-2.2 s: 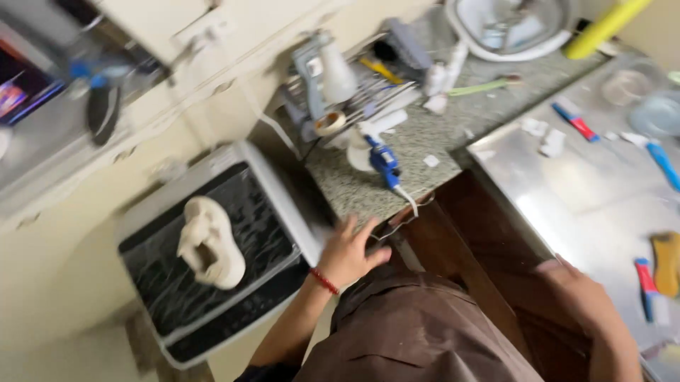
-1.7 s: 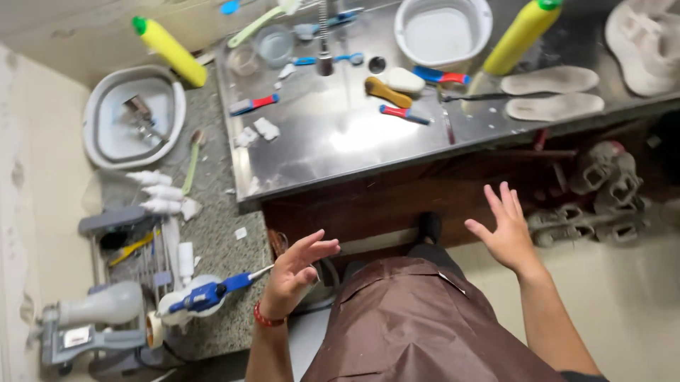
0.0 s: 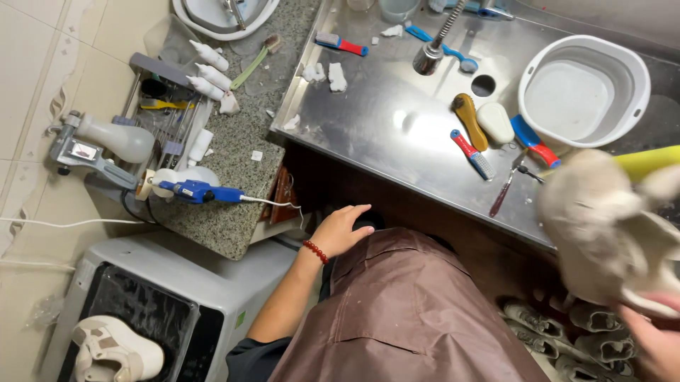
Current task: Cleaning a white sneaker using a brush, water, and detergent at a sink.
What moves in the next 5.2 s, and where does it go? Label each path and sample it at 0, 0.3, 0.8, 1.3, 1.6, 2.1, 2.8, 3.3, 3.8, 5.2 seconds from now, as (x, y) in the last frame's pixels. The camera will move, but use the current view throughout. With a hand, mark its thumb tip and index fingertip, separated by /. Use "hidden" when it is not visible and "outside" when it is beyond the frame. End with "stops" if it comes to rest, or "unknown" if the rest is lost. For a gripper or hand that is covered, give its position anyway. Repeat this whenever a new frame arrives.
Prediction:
white and beige sneaker with brown sole: hidden (427, 169) (419, 109) (422, 117) (430, 122) (430, 122) (430, 122) (430, 124) (444, 108) (457, 148)
chrome faucet sprayer with flexible hose: (429, 57) (429, 57) (429, 57) (429, 57) (429, 57) (429, 57) (429, 57) (472, 77) (463, 78) (476, 94)
left hand: (369, 232)/(366, 207) (364, 224)/(359, 205) (373, 220)/(368, 204) (400, 216)/(391, 200) (405, 211)/(396, 196) (396, 232)/(384, 221) (406, 225)/(395, 214) (427, 131)/(412, 122) (431, 121)/(423, 108) (444, 119)/(411, 118)

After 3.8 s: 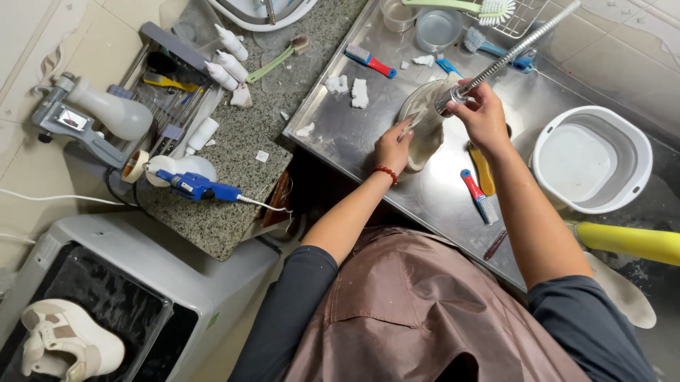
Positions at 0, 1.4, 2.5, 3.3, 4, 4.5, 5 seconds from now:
white and beige sneaker with brown sole: (423, 125) (427, 169) (443, 178) (444, 179) (445, 177) (446, 177) (432, 159)
chrome faucet sprayer with flexible hose: (448, 102) (457, 120) stops
left hand: (410, 133)/(408, 119) (425, 137)/(397, 125) (442, 130)/(444, 126) (446, 132)/(449, 125) (451, 131)/(451, 126) (441, 128)/(448, 119) (426, 112)/(415, 85)
right hand: (449, 107)/(457, 87) (455, 125)/(462, 107) (468, 120)/(478, 99) (464, 123)/(480, 100) (461, 183)/(466, 178) (456, 197)/(463, 194) (456, 178)/(449, 172)

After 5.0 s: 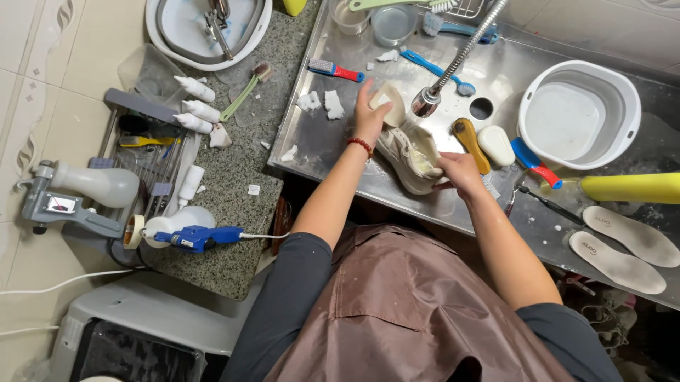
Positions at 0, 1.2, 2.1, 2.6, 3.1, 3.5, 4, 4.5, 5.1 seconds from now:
white and beige sneaker with brown sole: (407, 149) (392, 100) (443, 112) (432, 94) (407, 89) (405, 116) (413, 116) (429, 124) (438, 150)
left hand: (391, 103)/(373, 79) (393, 132)/(380, 100) (410, 119)/(417, 113) (411, 102)/(411, 87) (404, 118)/(394, 100) (398, 131)/(401, 132) (409, 125)/(405, 122) (426, 143)/(411, 129) (391, 109)/(395, 107)
right hand: (437, 160)/(429, 156) (397, 133)/(396, 130) (456, 134)/(462, 128) (438, 127)/(429, 122) (411, 138)/(413, 129) (421, 150)/(412, 144) (439, 141)/(436, 134) (449, 141)/(452, 133) (487, 163)/(455, 163)

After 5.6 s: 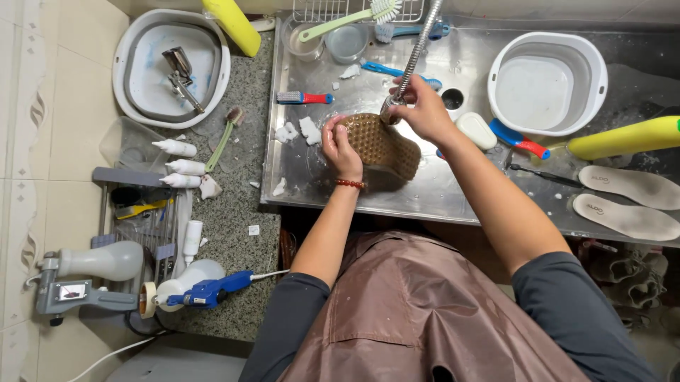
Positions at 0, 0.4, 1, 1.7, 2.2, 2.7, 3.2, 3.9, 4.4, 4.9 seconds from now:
white and beige sneaker with brown sole: (377, 146) (373, 145) (377, 145) (377, 145) (376, 145) (371, 142) (368, 143) (367, 142) (386, 145) (384, 134)
chrome faucet sprayer with flexible hose: (393, 108) (372, 93) (372, 97) (380, 102) (394, 113) (391, 114) (406, 118) (399, 116) (386, 99) (404, 103)
left hand: (338, 126)/(341, 116) (341, 119)/(349, 108) (352, 117)/(355, 108) (344, 119)/(360, 108) (350, 120)/(357, 111) (342, 118)/(346, 110) (329, 126)/(334, 118) (319, 135)/(326, 123) (354, 119)/(368, 112) (371, 115)/(367, 106)
right hand: (393, 108)/(401, 78) (378, 81)/(382, 63) (379, 84)/(382, 67) (389, 89)/(392, 72) (399, 104)/(398, 92) (402, 107)/(403, 92) (413, 113)/(414, 98) (407, 119)/(409, 98) (395, 97)/(401, 68) (405, 108)/(411, 83)

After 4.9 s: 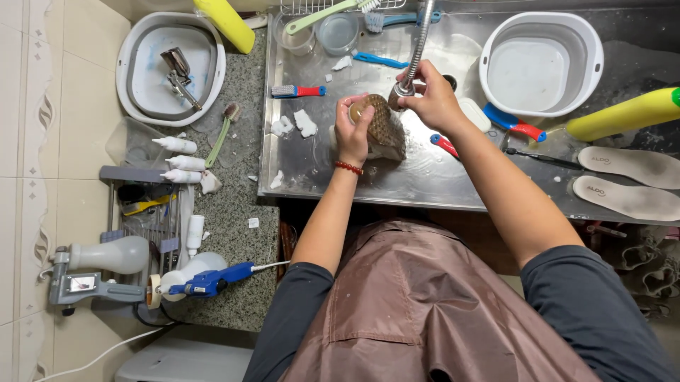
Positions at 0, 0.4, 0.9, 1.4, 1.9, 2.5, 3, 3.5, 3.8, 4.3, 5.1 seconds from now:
white and beige sneaker with brown sole: (379, 127) (379, 127) (379, 130) (385, 135) (376, 133) (368, 140) (371, 133) (378, 143) (385, 144) (395, 136) (392, 140)
chrome faucet sprayer with flexible hose: (401, 95) (394, 96) (389, 95) (384, 85) (399, 99) (391, 102) (395, 99) (385, 101) (388, 100) (382, 95) (414, 105)
left hand: (366, 108)/(362, 99) (370, 112)/(341, 95) (377, 123)/(337, 103) (357, 109)/(368, 103) (344, 109)/(348, 106) (346, 122)/(353, 123) (337, 150)/(339, 138) (356, 144)/(348, 137) (368, 142)/(356, 132) (358, 117)/(364, 116) (355, 129)/(360, 122)
right hand: (400, 100)/(405, 75) (401, 94)/(401, 67) (396, 95)/(398, 70) (390, 80)/(394, 54) (397, 101)/(402, 78) (398, 101)/(401, 77) (396, 102)/(400, 77) (392, 100)/(396, 74) (394, 101)/(398, 75) (389, 93)/(395, 66) (416, 107)/(417, 82)

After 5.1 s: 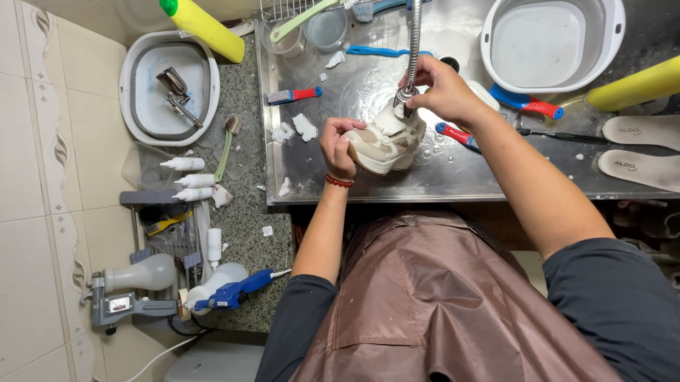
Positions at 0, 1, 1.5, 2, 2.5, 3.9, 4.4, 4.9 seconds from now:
white and beige sneaker with brown sole: (385, 142) (368, 134) (364, 138) (380, 123) (357, 132) (429, 126) (356, 142) (323, 159)
chrome faucet sprayer with flexible hose: (405, 102) (392, 99) (384, 104) (368, 92) (378, 94) (384, 91) stops
left hand: (345, 137)/(350, 128) (332, 131)/(337, 130) (316, 130)/(327, 131) (357, 119)/(344, 111) (298, 132)/(307, 125) (364, 102)/(367, 97) (310, 133)/(307, 131) (285, 162)/(280, 160)
right hand: (406, 105)/(404, 79) (389, 104)/(395, 80) (381, 103)/(388, 80) (365, 83)/(377, 56) (384, 89)/(387, 67) (484, 146)/(488, 117) (399, 117)/(393, 127) (357, 103)/(370, 108)

